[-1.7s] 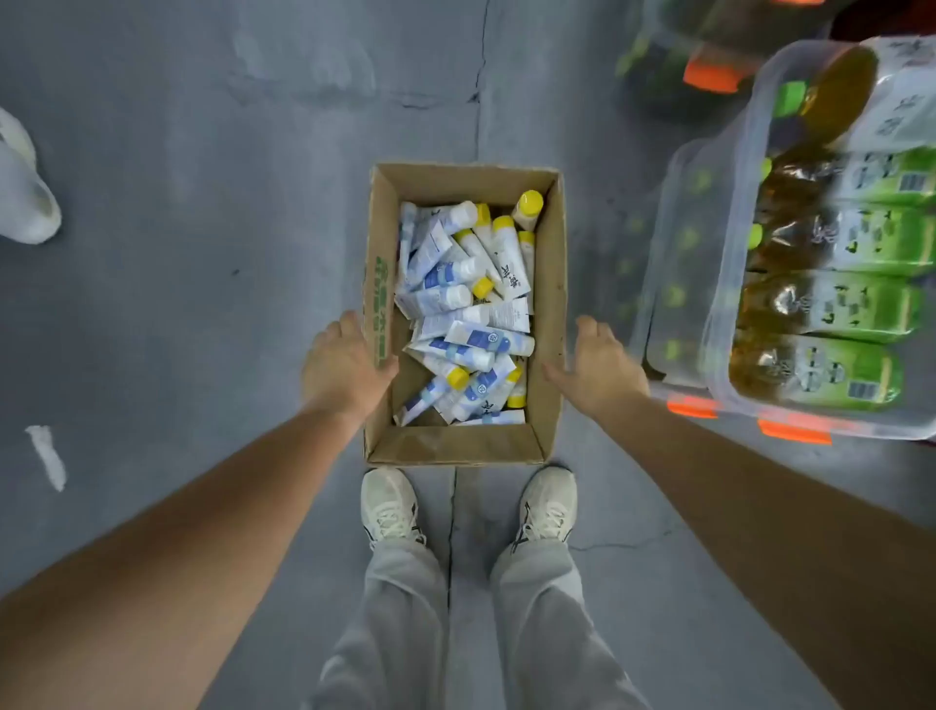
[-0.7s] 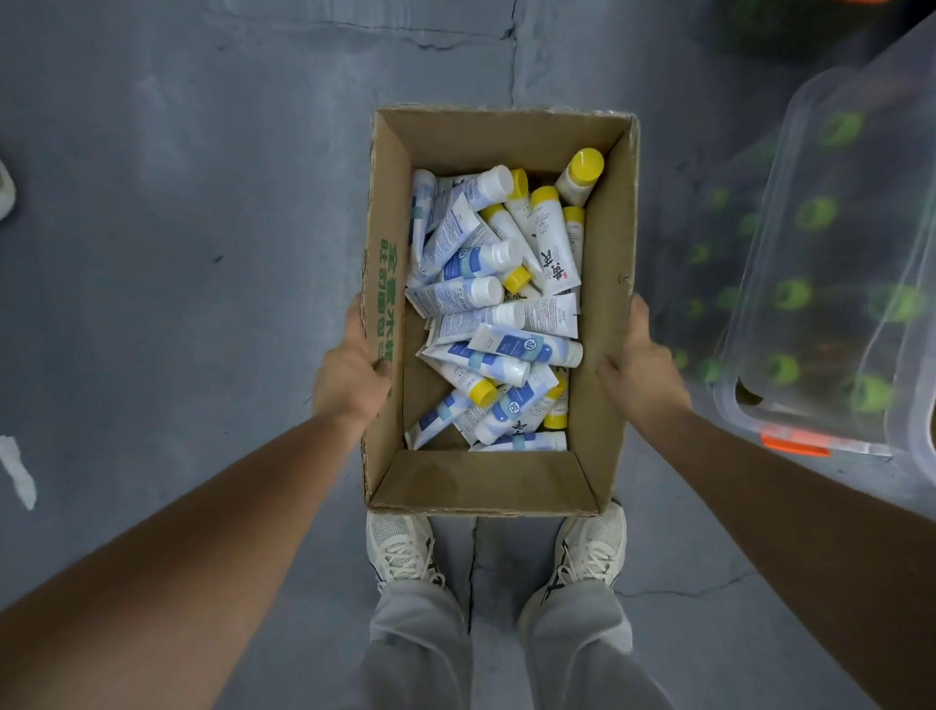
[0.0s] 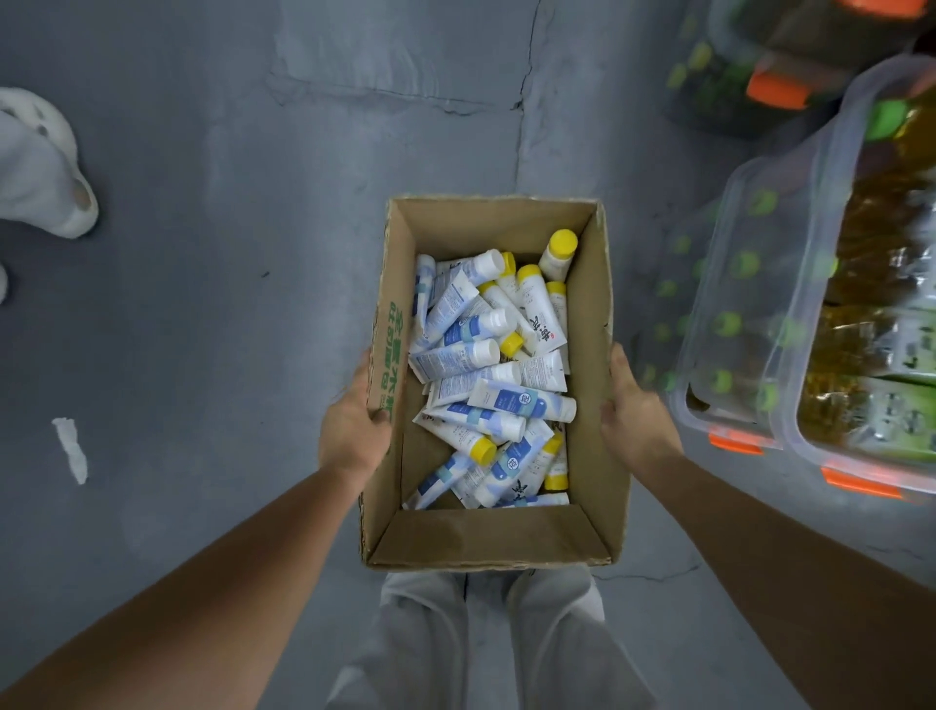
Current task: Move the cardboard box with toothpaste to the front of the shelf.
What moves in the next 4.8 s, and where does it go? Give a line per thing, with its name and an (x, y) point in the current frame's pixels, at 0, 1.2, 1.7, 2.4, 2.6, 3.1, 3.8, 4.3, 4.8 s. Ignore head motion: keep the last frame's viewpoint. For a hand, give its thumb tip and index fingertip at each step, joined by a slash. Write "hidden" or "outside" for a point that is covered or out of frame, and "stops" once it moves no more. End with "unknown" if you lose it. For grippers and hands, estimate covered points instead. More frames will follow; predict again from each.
open cardboard box: (494, 384) outside outside outside outside outside outside outside outside
left hand: (380, 412)/(366, 347) outside outside outside outside outside outside outside outside
right hand: (615, 409)/(621, 342) (415, 659)/(323, 534) outside outside outside outside outside outside outside

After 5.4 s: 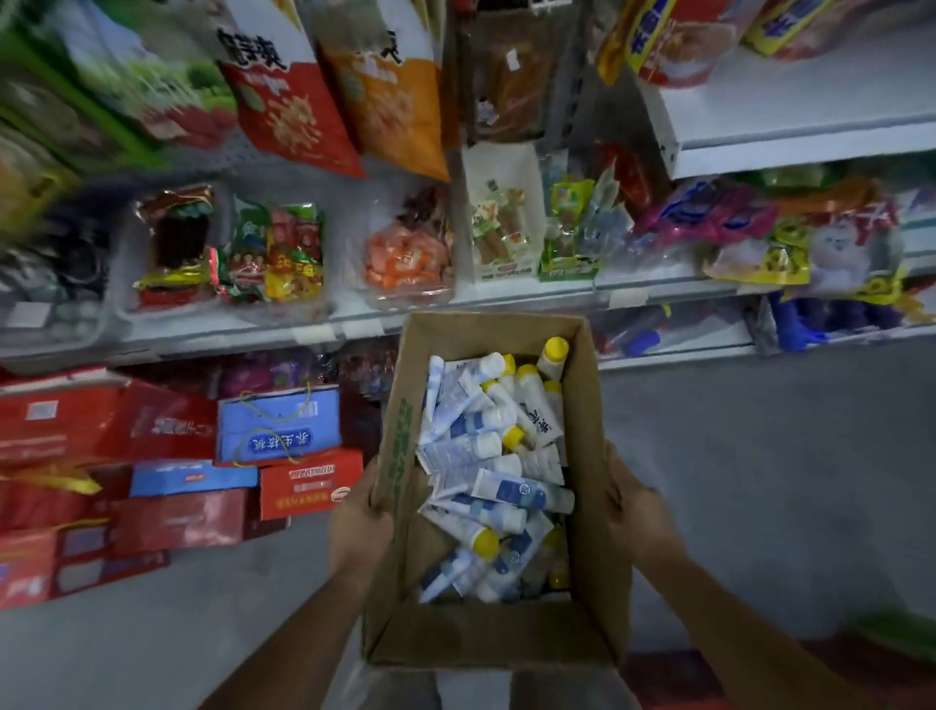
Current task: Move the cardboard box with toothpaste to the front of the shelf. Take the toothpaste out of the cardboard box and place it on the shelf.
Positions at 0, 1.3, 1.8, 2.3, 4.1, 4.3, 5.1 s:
open cardboard box: (497, 487) (505, 454) (512, 459) stops
blue and white toothpaste tube: (522, 492) (522, 492) (522, 492) (522, 492) (526, 462) stops
blue and white toothpaste tube: (483, 512) (483, 512) (483, 512) (483, 512) (483, 512) (483, 512) (488, 487)
left hand: (382, 511)/(385, 466) (418, 489)/(404, 447) (426, 492)/(412, 454) (426, 497)/(418, 457) (501, 490)/(495, 495) (492, 491)/(496, 494) (504, 481)/(478, 490)
right hand: (610, 494)/(614, 441) (598, 451)/(601, 405) (603, 454)/(609, 413) (607, 457)/(604, 420) (534, 465)/(509, 445) (540, 464)/(512, 441) (535, 464)/(516, 448)

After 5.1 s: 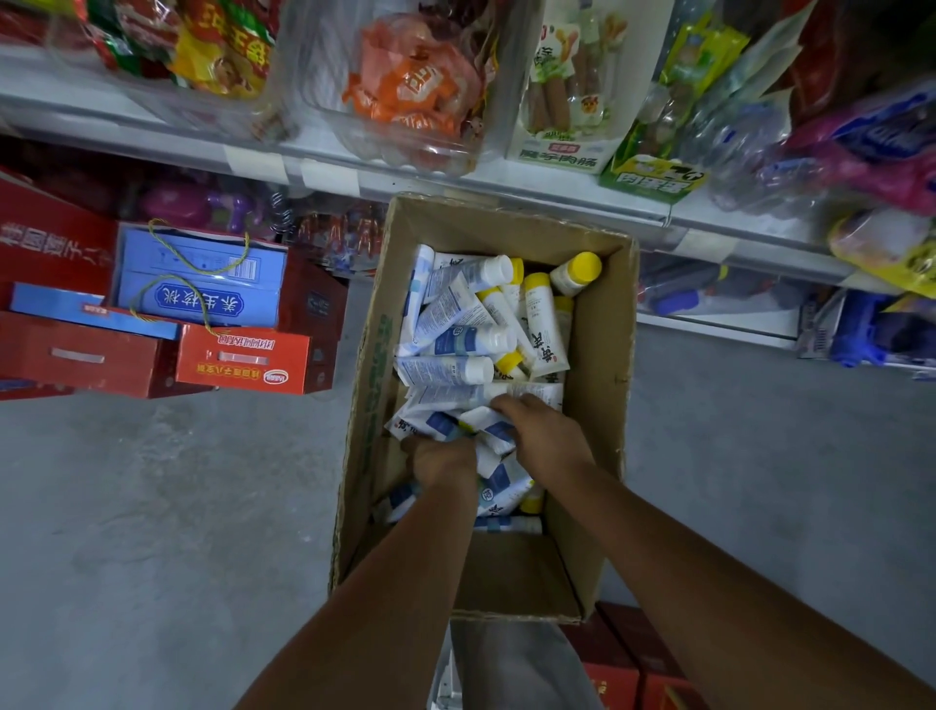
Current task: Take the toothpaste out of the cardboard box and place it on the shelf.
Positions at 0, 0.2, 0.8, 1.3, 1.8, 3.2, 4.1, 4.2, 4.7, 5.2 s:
blue and white toothpaste tube: (502, 430) (502, 413) (524, 413) (541, 406) (645, 382) hidden hidden hidden hidden hidden
blue and white toothpaste tube: (446, 435) (448, 436) (441, 442) (425, 465) (472, 406) hidden hidden hidden hidden hidden
left hand: (467, 436)/(433, 434) (461, 445)/(449, 448) (458, 444)/(431, 441) (440, 485)/(420, 452) (470, 459)/(461, 375) unknown
right hand: (513, 433)/(495, 406) (517, 418)/(503, 388) (534, 409)/(534, 379) (556, 401)/(561, 363) (677, 379)/(698, 331) unknown

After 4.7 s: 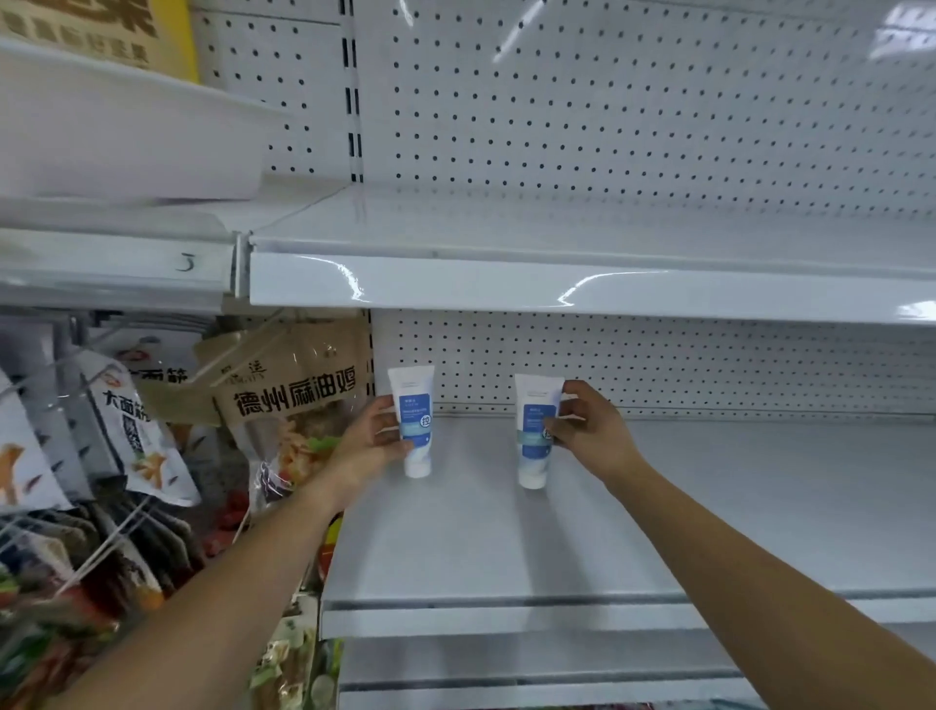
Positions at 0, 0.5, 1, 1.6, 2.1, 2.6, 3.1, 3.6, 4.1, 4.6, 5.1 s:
blue and white toothpaste tube: (537, 429) (549, 405) (531, 401) (519, 402) (518, 396) (511, 403) (496, 408) (488, 410) stops
left hand: (416, 453)/(409, 408) (420, 442)/(409, 401) (418, 435)/(411, 398) (417, 435)/(410, 400) (402, 414)/(389, 388) (502, 448)/(475, 428) (502, 432)/(484, 413) (491, 434)/(478, 419) (487, 434)/(475, 418) (485, 437)/(472, 420) (486, 442)/(472, 424)
right hand: (547, 426)/(549, 398) (558, 402)/(559, 376) (541, 398)/(542, 374) (529, 398)/(529, 374) (527, 392)/(529, 370) (520, 397)/(521, 374) (504, 404)/(506, 383) (494, 406)/(499, 386) (491, 404)/(495, 386) (491, 408)/(495, 390) (496, 424)/(500, 410)

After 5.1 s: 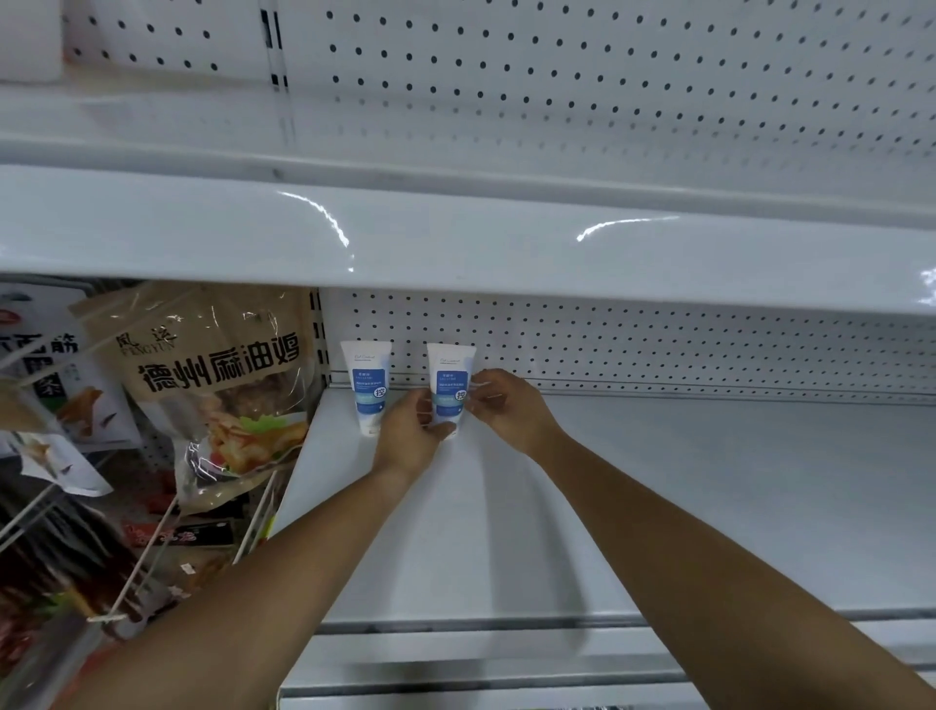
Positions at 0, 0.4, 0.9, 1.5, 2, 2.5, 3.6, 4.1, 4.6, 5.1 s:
left hand: (454, 425)/(439, 403) (457, 423)/(423, 420) (392, 538)/(344, 510) outside outside outside outside outside outside outside
right hand: (465, 405)/(471, 388) (509, 431)/(517, 412) (448, 515)/(447, 472) outside outside outside outside outside outside outside

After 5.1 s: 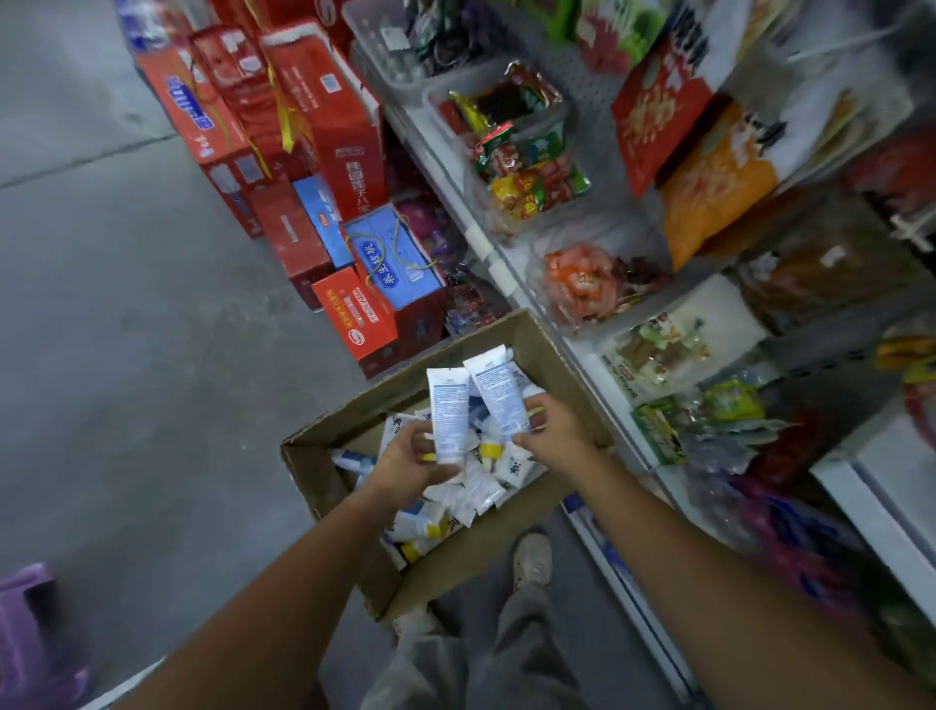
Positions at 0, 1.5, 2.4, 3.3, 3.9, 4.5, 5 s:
blue and white toothpaste tube: (449, 419) outside hidden hidden hidden hidden outside
blue and white toothpaste tube: (500, 394) outside hidden hidden hidden hidden hidden
left hand: (458, 473)/(440, 435) outside unknown
right hand: (512, 439)/(520, 408) outside unknown

